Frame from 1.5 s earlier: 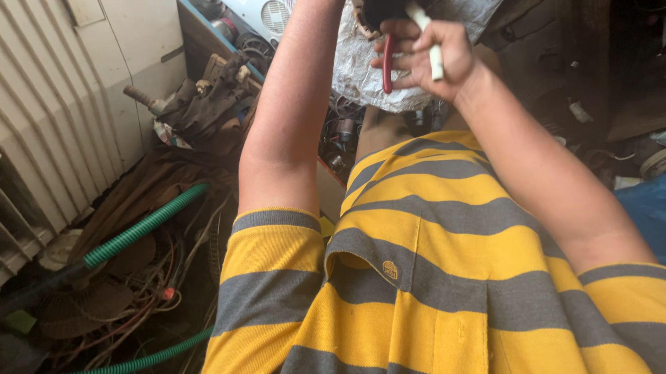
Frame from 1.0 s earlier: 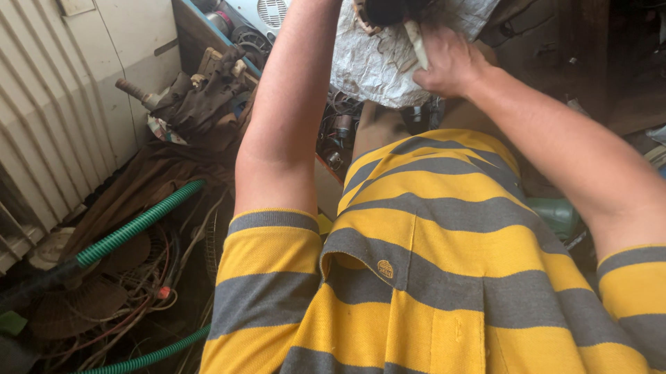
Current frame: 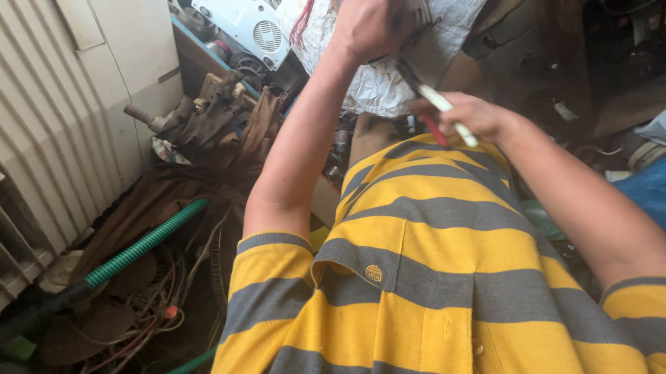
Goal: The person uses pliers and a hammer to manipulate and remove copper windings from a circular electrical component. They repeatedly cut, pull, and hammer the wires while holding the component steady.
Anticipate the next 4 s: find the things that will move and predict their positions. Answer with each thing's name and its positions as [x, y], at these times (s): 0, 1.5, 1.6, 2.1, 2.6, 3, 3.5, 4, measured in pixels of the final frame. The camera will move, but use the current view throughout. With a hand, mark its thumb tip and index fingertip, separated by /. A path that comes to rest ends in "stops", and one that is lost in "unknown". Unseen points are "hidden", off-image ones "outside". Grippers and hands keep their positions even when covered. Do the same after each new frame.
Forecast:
finned round motor stator housing: hidden [401, 28] [393, 29] [374, 28] [398, 23] [401, 23] [392, 25] [397, 30]
pliers with red and white handles: [432, 101] [489, 71] [485, 64] [419, 22] [467, 18] [440, 20] [428, 10] [469, 7]
right hand: [442, 127]/[414, 112] [501, 111]/[492, 73] [483, 96]/[481, 62] outside [438, 35]/[443, 34] outside/[422, 24] outside/[409, 7] [453, 32]/[460, 6]

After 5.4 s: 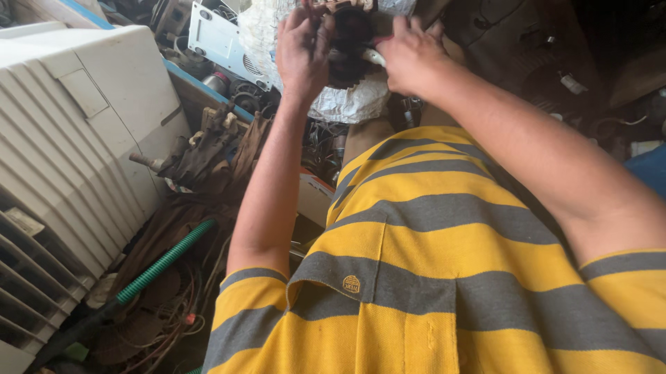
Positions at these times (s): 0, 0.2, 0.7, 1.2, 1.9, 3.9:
finned round motor stator housing: [347, 47] [351, 46] [355, 35] [354, 41] [341, 43] [339, 45]
pliers with red and white handles: [375, 56] [381, 31] [408, 35] [387, 47] [411, 69] hidden
left hand: [332, 21]/[330, 20] [335, 24]/[334, 24] [350, 21]/[346, 19] [349, 18]/[346, 18] [302, 25]/[324, 48] [262, 12]/[285, 27]
right hand: [397, 73]/[387, 54] [388, 57]/[392, 23] [371, 60]/[382, 36] [393, 67]/[395, 66] [444, 91]/[441, 85] [438, 50]/outside

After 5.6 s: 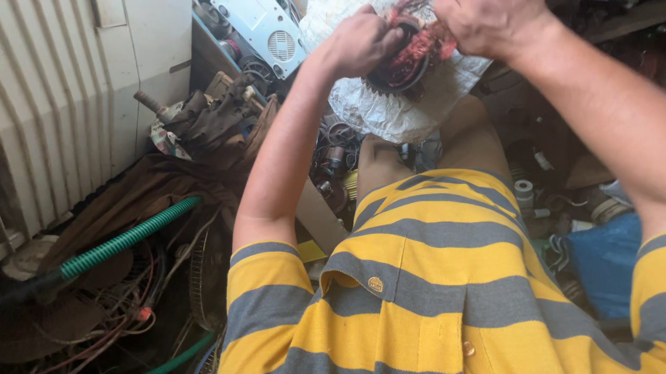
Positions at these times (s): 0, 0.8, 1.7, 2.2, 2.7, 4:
finned round motor stator housing: [399, 57] [382, 47] stops
bundle of copper windings: [425, 44] [424, 48] [446, 86] [469, 101] [471, 86] [508, 136]
left hand: [401, 32]/[380, 45] [373, 2]/outside [446, 100]/[452, 60] [467, 182]/[502, 65] [487, 129]/[493, 54] [489, 165]/[533, 71]
right hand: [444, 16]/[454, 14] [451, 47]/[467, 38] [450, 109]/[439, 106] [472, 124]/[463, 81] [499, 111]/[492, 66] [523, 137]/[529, 137]

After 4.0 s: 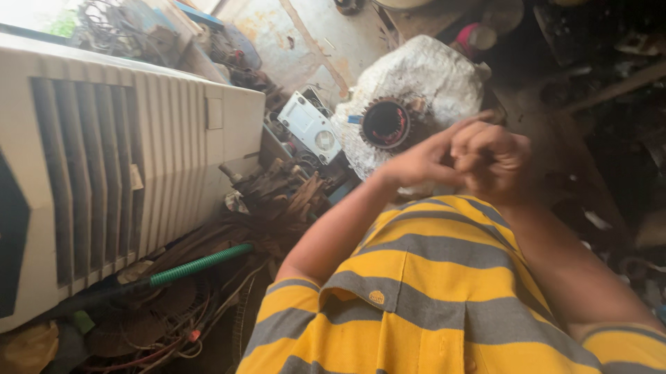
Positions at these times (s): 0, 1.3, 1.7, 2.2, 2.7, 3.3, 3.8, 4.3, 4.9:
finned round motor stator housing: [387, 123] [387, 123] [387, 123] [387, 123] [387, 123] [387, 123] [387, 123] [391, 127] [421, 127]
bundle of copper windings: [463, 158] [489, 155] [491, 179] [539, 172] [599, 163] outside hidden hidden hidden
small flat blue piece: [355, 119] [355, 119] [355, 119] [355, 119] [355, 119] [355, 119] [355, 119] [357, 125] [403, 148]
left hand: [457, 184]/[481, 115] [490, 170]/[484, 166] [490, 212]/[482, 175] [500, 169]/[500, 171] [556, 174]/[552, 188] [433, 173]/[431, 166] [358, 168]/[373, 166] [351, 109]/[360, 119] [433, 133]/[409, 142]
right hand: [463, 152]/[476, 155] [522, 135]/[486, 142] [552, 134]/[516, 155] [590, 111]/[549, 140] [595, 182]/[565, 158] outside unknown

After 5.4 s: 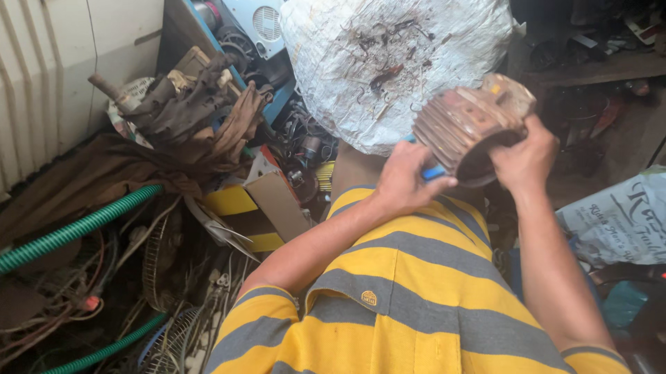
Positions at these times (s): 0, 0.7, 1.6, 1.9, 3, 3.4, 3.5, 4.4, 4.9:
finned round motor stator housing: [473, 130] [422, 90] [412, 101] [410, 103] hidden hidden hidden [398, 107] [400, 107]
small flat blue piece: [429, 166] hidden hidden [380, 121] stops
left hand: [452, 184]/[432, 166] [419, 117]/[389, 63] unknown
right hand: [493, 139]/[505, 118] [483, 99]/[516, 60] [456, 163]/[470, 142] [438, 142]/[440, 115] unknown

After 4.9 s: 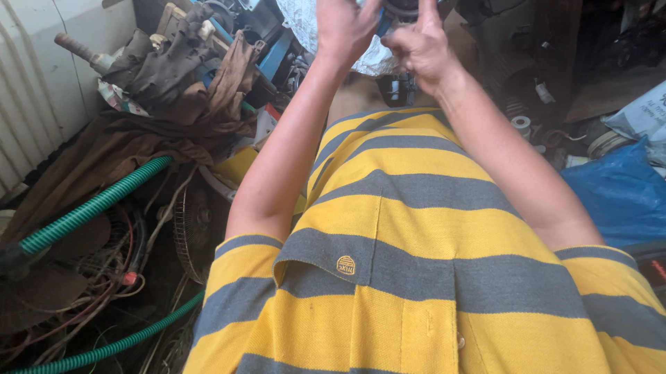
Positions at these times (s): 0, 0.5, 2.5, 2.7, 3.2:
finned round motor stator housing: [408, 8] outside outside stops
wooden-handled hammer: hidden hidden hidden outside [600, 32]
left hand: outside/[366, 2] outside [650, 53]/outside outside [509, 39]/[531, 7]
right hand: [392, 38]/outside [443, 44]/outside unknown

